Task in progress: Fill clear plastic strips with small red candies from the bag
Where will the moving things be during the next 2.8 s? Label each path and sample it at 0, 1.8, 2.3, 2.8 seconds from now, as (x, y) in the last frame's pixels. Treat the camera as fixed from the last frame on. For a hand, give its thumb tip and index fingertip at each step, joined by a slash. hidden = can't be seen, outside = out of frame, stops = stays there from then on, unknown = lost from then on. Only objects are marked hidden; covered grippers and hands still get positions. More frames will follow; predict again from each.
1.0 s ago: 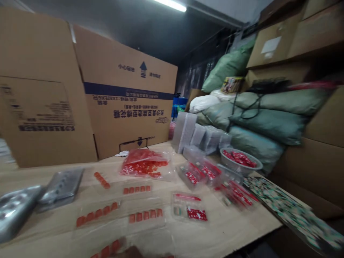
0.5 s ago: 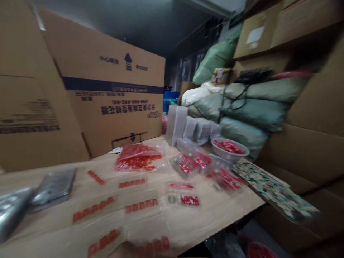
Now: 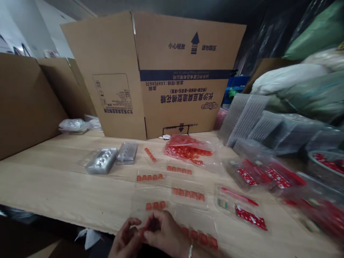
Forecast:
right hand: (145, 233)/(145, 229) (144, 231)/(140, 228) (146, 244)/(141, 241) (140, 229)/(143, 229)

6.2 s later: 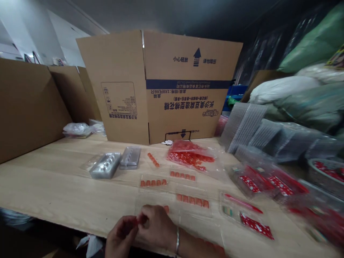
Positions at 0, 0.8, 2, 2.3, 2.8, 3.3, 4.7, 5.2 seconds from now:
clear strip of red candies: (202, 241) (202, 241) (202, 241) (202, 241) (202, 241) (202, 241) (202, 241) (230, 239)
small red candy: (137, 222) (141, 211) (141, 230) hidden hidden hidden hidden hidden
small red candy: hidden hidden hidden hidden (142, 228) (148, 216) hidden hidden
left hand: (138, 224)/(136, 221) (139, 221)/(138, 210) (134, 226)/(131, 233) (134, 226)/(133, 225) (139, 232)/(136, 230) (140, 230)/(140, 220) unknown
right hand: (139, 228)/(137, 226) (142, 216)/(139, 213) (143, 221)/(138, 221) (146, 225)/(143, 227) (142, 236)/(142, 230) (146, 236)/(146, 230) (269, 240)/(253, 225) unknown

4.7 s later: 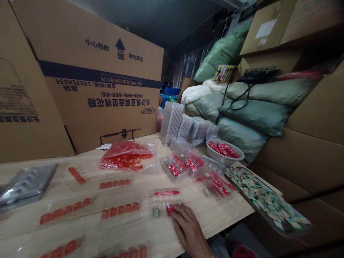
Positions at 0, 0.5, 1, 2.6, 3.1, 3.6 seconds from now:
clear tray with red stick and sachets: (166, 204) (168, 204) (168, 204) hidden hidden outside
clear tray with red stick and sachets: (216, 183) (216, 183) (216, 183) (182, 210) (154, 218) (154, 213)
clear strip of red candies: (125, 253) (146, 239) (170, 224) hidden hidden outside

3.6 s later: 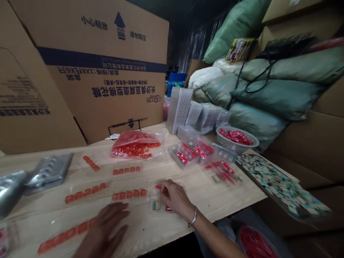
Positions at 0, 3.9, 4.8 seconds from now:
clear tray with red stick and sachets: (164, 197) (164, 235) (138, 232)
clear tray with red stick and sachets: (221, 171) (187, 192) (177, 184)
left hand: (121, 226)/(125, 213) outside (122, 257)/(123, 251)
right hand: (165, 194)/(161, 194) (188, 207)/(184, 198) (118, 253)/(122, 250)

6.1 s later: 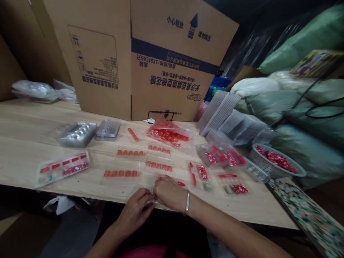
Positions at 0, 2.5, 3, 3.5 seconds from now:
clear tray with red stick and sachets: (168, 192) hidden (173, 191) (178, 189)
clear strip of red candies: (159, 166) (163, 165) (172, 161) (189, 188)
right hand: (156, 196)/(157, 195) (178, 174)/(178, 176) (184, 176)/(183, 177) (210, 198)/(207, 203)

